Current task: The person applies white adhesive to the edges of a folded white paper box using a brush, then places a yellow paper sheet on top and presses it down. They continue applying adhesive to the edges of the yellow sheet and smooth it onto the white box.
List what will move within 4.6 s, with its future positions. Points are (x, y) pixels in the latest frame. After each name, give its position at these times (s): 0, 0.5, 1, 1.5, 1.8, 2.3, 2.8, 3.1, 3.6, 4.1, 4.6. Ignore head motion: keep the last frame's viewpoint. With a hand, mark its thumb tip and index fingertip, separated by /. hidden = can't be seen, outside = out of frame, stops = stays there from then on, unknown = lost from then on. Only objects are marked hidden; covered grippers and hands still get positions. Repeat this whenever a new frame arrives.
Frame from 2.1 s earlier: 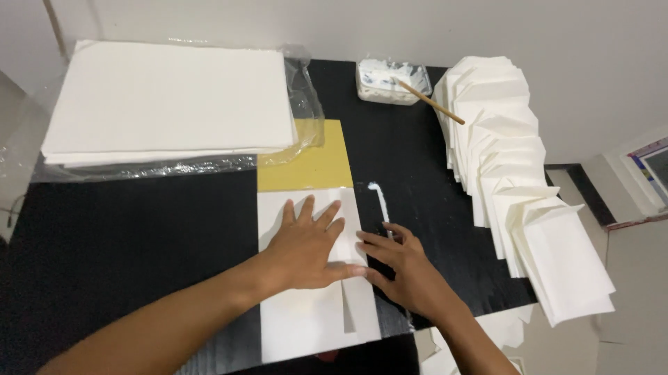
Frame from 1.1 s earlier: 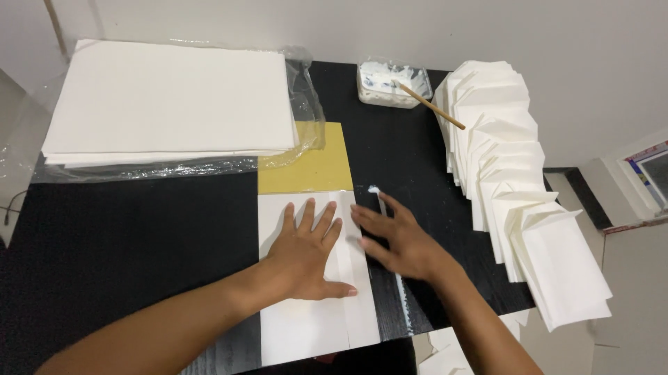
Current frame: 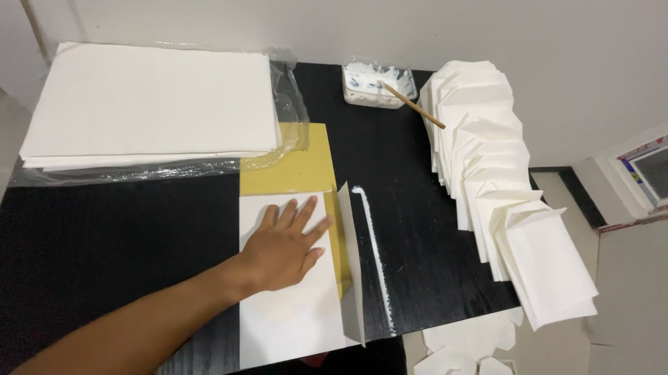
wooden-handled glue brush: (411, 104) (411, 104) (411, 104) (416, 109) (423, 85) (406, 80) (433, 79) (456, 69) (439, 144) (430, 146) (426, 140)
left hand: (321, 248)/(327, 217) (317, 260)/(344, 250) (314, 263)/(344, 255) (324, 266)/(349, 252) (325, 262)/(353, 249) (326, 262)/(354, 248) (331, 265)/(356, 247) (328, 265)/(354, 247) (329, 269)/(355, 238) (334, 271)/(356, 234) (339, 271)/(360, 243)

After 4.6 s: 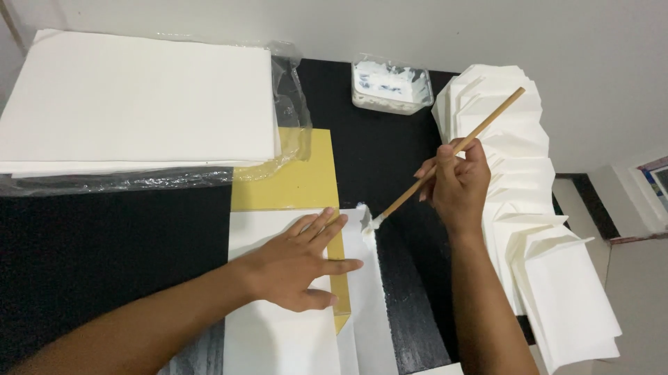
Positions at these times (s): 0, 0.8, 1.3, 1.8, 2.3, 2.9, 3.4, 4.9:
wooden-handled glue brush: (446, 159) (458, 156) (448, 159) (450, 164) (466, 158) (457, 157) (480, 159) (426, 185)
left hand: (337, 299)/(362, 265) (339, 303)/(363, 264) (340, 303)/(363, 264) (340, 304)/(363, 264) (340, 303)/(364, 263) (341, 304)/(364, 264) (341, 302)/(362, 263) (339, 306)/(351, 237)
right hand: (446, 141)/(446, 150) (460, 142)/(458, 151) (447, 145)/(447, 152) (456, 144)/(452, 150) (478, 142)/(473, 148) (454, 145)/(457, 153) (474, 152)/(459, 158) (408, 185)/(408, 199)

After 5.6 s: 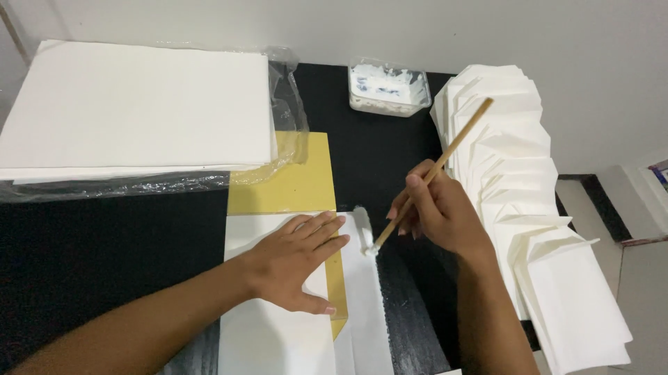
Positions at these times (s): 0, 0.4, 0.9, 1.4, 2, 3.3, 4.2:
wooden-handled glue brush: (430, 176) (471, 168) (418, 188) (435, 175) (462, 168) (428, 181) (438, 190)
right hand: (410, 177)/(410, 192) (448, 167)/(437, 175) (404, 184)/(405, 200) (416, 173)/(411, 185) (441, 169)/(431, 178) (395, 198)/(391, 230) (392, 236)/(397, 246)

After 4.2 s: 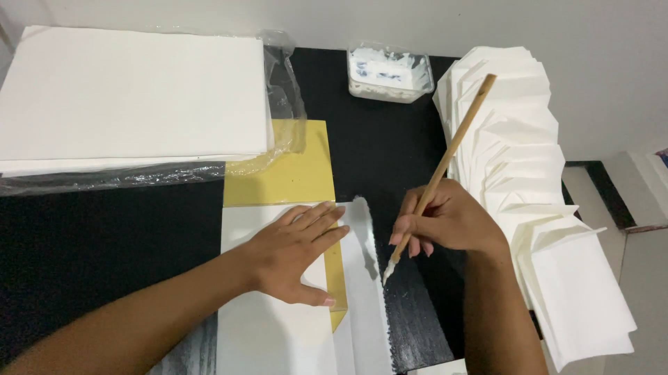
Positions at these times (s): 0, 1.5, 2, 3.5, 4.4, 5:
wooden-handled glue brush: (438, 177) (457, 162) (464, 199) (475, 267) (500, 329) outside
left hand: (336, 301)/(349, 230) (331, 304)/(344, 235) (331, 307)/(342, 229) (333, 313)/(341, 229) (325, 323)/(345, 223) (323, 326)/(356, 280)
right hand: (391, 225)/(396, 236) (391, 184)/(389, 178) (390, 202)/(396, 196) (393, 266)/(400, 264) (412, 341)/(415, 338) (419, 328)/(420, 319)

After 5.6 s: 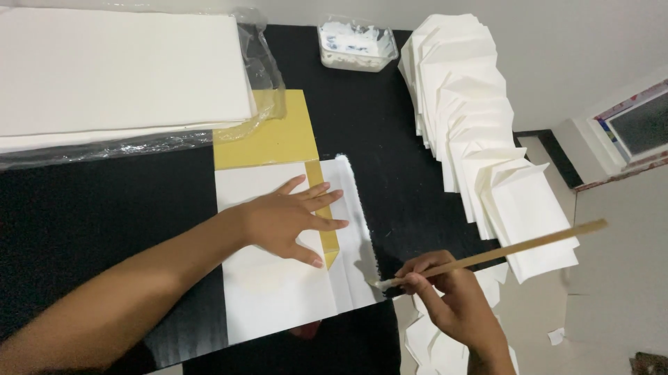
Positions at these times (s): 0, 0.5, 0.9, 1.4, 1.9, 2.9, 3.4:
wooden-handled glue brush: (491, 255) (478, 245) (507, 246) (488, 295) (527, 286) (433, 119) (385, 78)
left hand: (323, 263)/(349, 226) (323, 262)/(347, 224) (322, 262)/(346, 225) (322, 261)/(347, 224) (322, 262)/(346, 223) (326, 269)/(327, 186) (321, 269)/(326, 180)
right hand: (407, 277)/(409, 274) (398, 260)/(402, 263) (421, 275)/(426, 271) (388, 274)/(393, 270) (412, 296)/(417, 299) (358, 142)/(368, 146) (345, 111)/(360, 117)

